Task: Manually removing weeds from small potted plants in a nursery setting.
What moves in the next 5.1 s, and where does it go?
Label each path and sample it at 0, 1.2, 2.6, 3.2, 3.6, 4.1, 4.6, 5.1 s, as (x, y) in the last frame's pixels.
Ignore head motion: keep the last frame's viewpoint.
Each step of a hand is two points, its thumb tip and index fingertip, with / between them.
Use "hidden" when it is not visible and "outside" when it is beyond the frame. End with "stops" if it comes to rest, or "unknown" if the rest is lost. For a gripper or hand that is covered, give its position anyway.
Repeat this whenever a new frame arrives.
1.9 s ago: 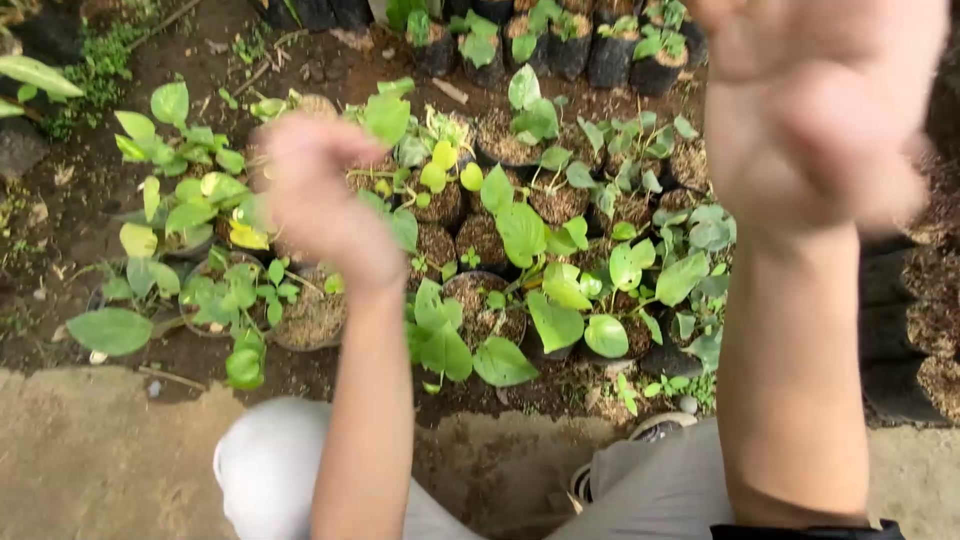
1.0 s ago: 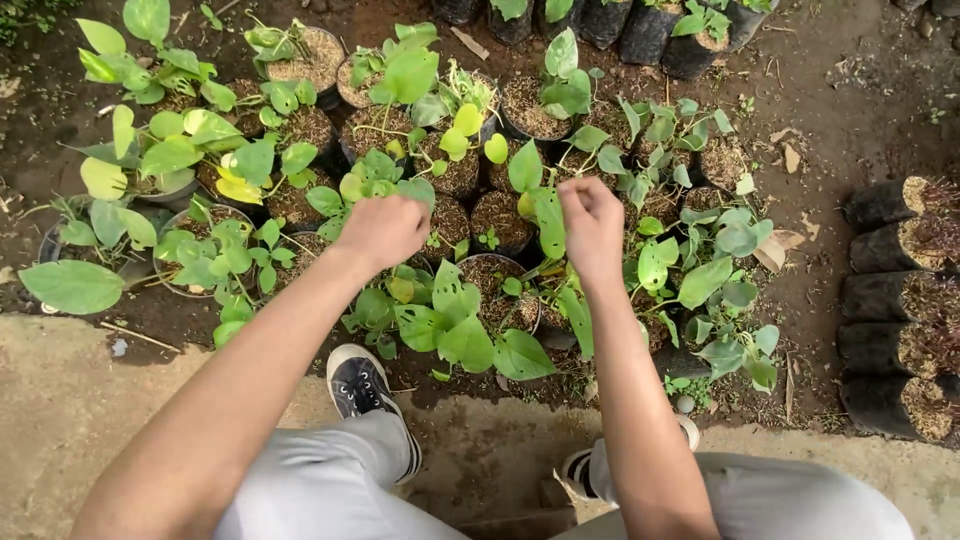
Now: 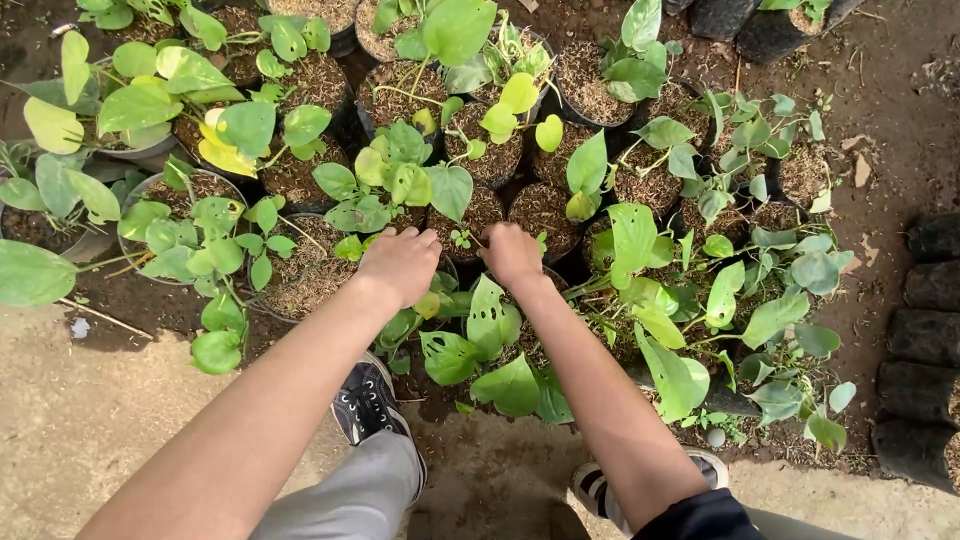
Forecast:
tiny green weed sprout: (461, 237) hidden (466, 230) (486, 234) (495, 218) hidden hidden hidden
left hand: (422, 266)/(430, 257) (424, 269)/(418, 274) (443, 262)/(451, 239) (442, 261)/(450, 241) (484, 248)/(485, 234) (465, 227)/(459, 231) (479, 248)/(490, 238) (491, 265)/(530, 245)
right hand: (482, 255)/(484, 244) (498, 265)/(493, 261) (466, 242)/(469, 236) (486, 242)/(486, 241) (491, 226)/(488, 226) (533, 219)/(534, 210) (542, 262)/(537, 249) (524, 258)/(525, 253)

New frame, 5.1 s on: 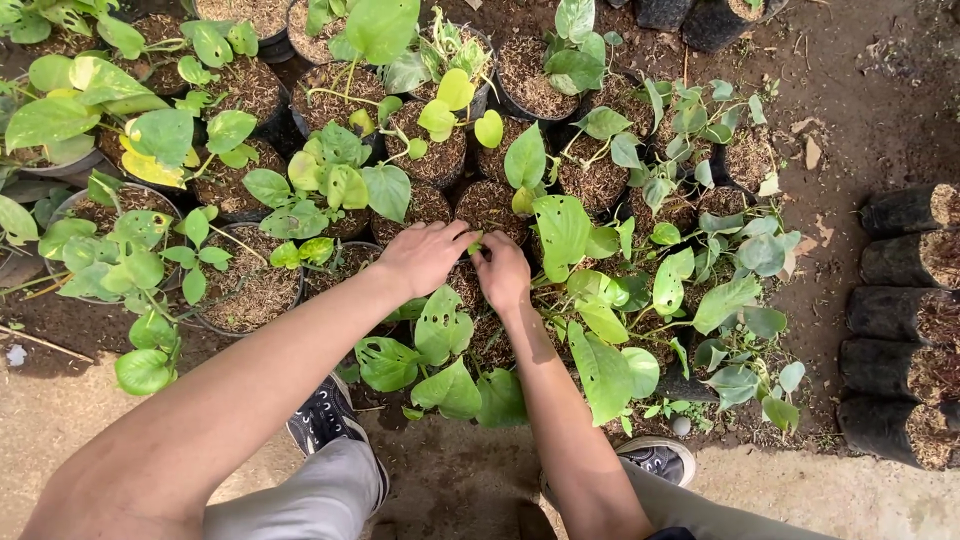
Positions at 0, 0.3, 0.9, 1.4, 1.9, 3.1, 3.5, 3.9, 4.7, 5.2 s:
small green weed sprout: (475, 247) (477, 245) (490, 212) hidden hidden hidden hidden hidden hidden hidden
left hand: (431, 262)/(471, 238) (425, 263)/(471, 241) (472, 245)/(476, 226) (335, 234)/(323, 231) (448, 361)/(428, 349) (431, 337)/(436, 328) (446, 317)/(446, 286) (410, 261)/(410, 263) (345, 255)/(367, 246) (232, 243)/(252, 247)
right hand: (472, 253)/(474, 248) (473, 253)/(474, 251) (472, 226)/(475, 231) (503, 241)/(501, 233) (494, 304)/(496, 297) (486, 302)/(486, 300) (481, 267)/(477, 266) (457, 261)/(453, 259) (427, 283)/(420, 281) (396, 264)/(396, 262)

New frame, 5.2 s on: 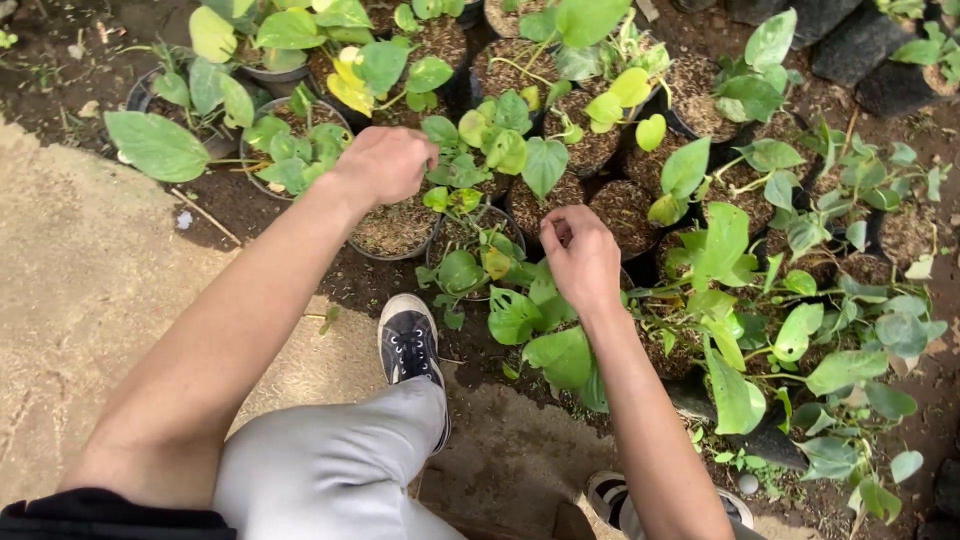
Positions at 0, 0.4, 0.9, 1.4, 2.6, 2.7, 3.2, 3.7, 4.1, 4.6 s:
weed seedling with pointed leaves: (366, 171) (366, 171) (366, 171) (366, 171) (372, 166) (376, 167) (407, 174) (287, 206) (246, 292) (252, 311)
left hand: (414, 168)/(424, 177) (358, 226)/(369, 212) (347, 239)/(349, 221) (315, 223)/(313, 190) (278, 193)/(282, 169) (280, 192)/(288, 170) (354, 189)/(349, 165) (303, 219)/(301, 211) (305, 292)/(276, 299) (428, 291)/(424, 254)
right hand: (550, 226)/(548, 224) (442, 237)/(443, 231) (421, 235)/(424, 201) (401, 226)/(400, 216) (380, 180)/(376, 178) (385, 180)/(380, 180) (392, 161)/(389, 161) (427, 171)/(422, 156) (480, 212)/(472, 200) (475, 253)/(473, 230)

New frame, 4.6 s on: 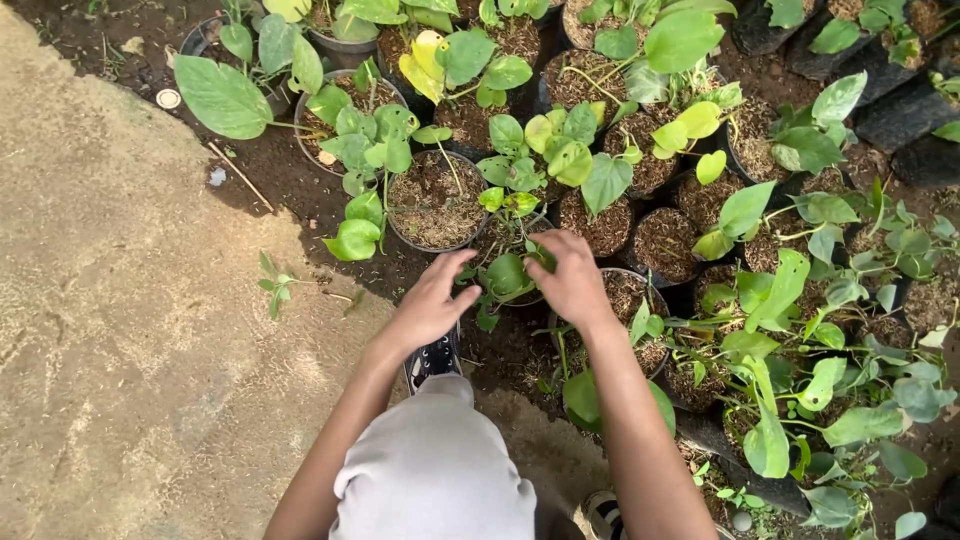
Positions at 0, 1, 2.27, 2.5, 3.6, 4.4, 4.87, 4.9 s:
left hand: (480, 293)/(477, 255) (512, 257)/(503, 203) (512, 283)/(521, 268) (512, 281)/(518, 268) (552, 295)/(558, 256) (474, 279)/(476, 301) (509, 316)/(520, 290) (507, 317)/(517, 298)
right hand: (527, 262)/(527, 238) (527, 285)/(533, 282) (516, 230)/(511, 217) (510, 227)/(507, 225) (553, 301)/(545, 267) (564, 284)/(562, 274) (548, 300)/(535, 294) (540, 310)/(527, 308)

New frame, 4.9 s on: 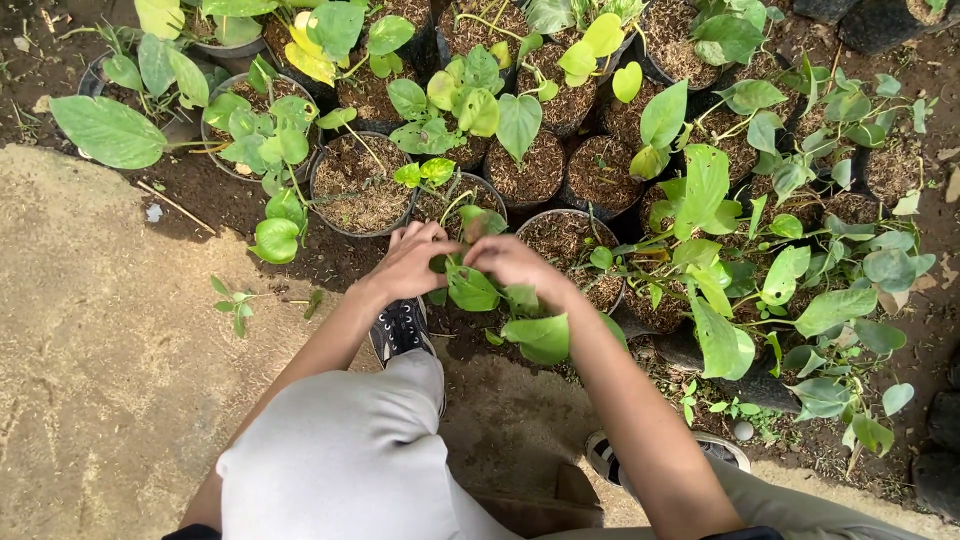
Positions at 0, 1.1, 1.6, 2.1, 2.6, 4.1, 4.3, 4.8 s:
dry tan stem: hidden hidden (505, 202) (483, 202) (356, 230) stops
left hand: (452, 281)/(459, 260) (426, 284)/(443, 251) (428, 286)/(446, 248) (430, 294)/(446, 274) (432, 281)/(451, 251) (544, 338)/(550, 320) (540, 332)/(543, 327) (535, 317)/(540, 316)
right hand: (475, 266)/(464, 267) (475, 287)/(461, 245) (489, 245)/(484, 214) (489, 208)/(504, 186) (534, 212)/(529, 198) (637, 317)/(619, 306) (617, 268)/(601, 242) (614, 310)/(595, 271)

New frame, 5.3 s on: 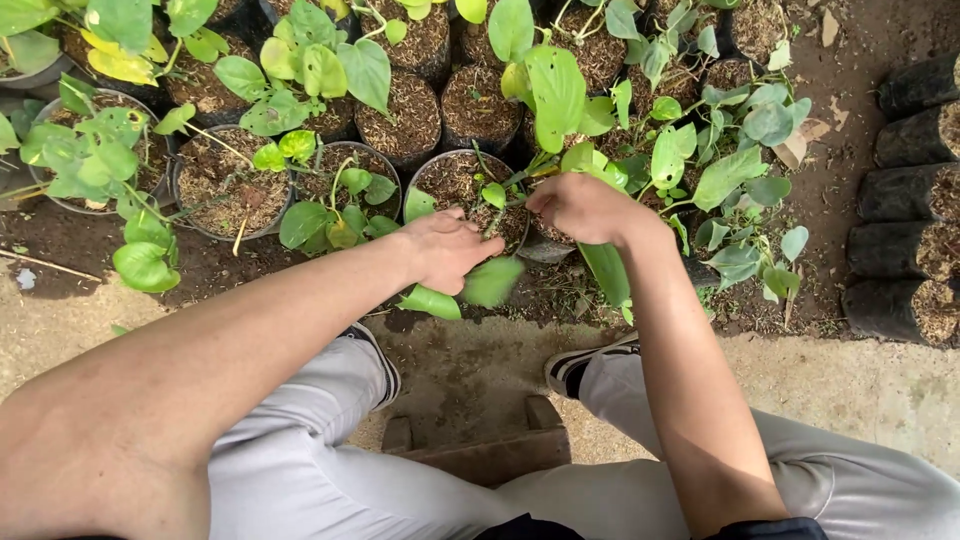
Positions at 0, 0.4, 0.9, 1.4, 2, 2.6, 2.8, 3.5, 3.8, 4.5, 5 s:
left hand: (452, 273)/(495, 243) (438, 228)/(437, 237) (547, 209)/(531, 221) (631, 261)/(673, 266) (636, 228)/(625, 205) (615, 213)/(617, 201) (631, 211)/(635, 193) (656, 233)/(656, 215) (657, 241)/(675, 240) (708, 278)/(742, 252) (718, 282)/(750, 270)
right hand: (553, 218)/(530, 206) (552, 196)/(538, 192) (715, 155)/(693, 161) (733, 214)/(721, 208) (713, 244)/(696, 227) (699, 216)/(707, 181) (710, 225)/(698, 174) (738, 237)/(716, 215) (777, 223)/(754, 199) (824, 306)/(779, 272) (818, 268)/(779, 257)

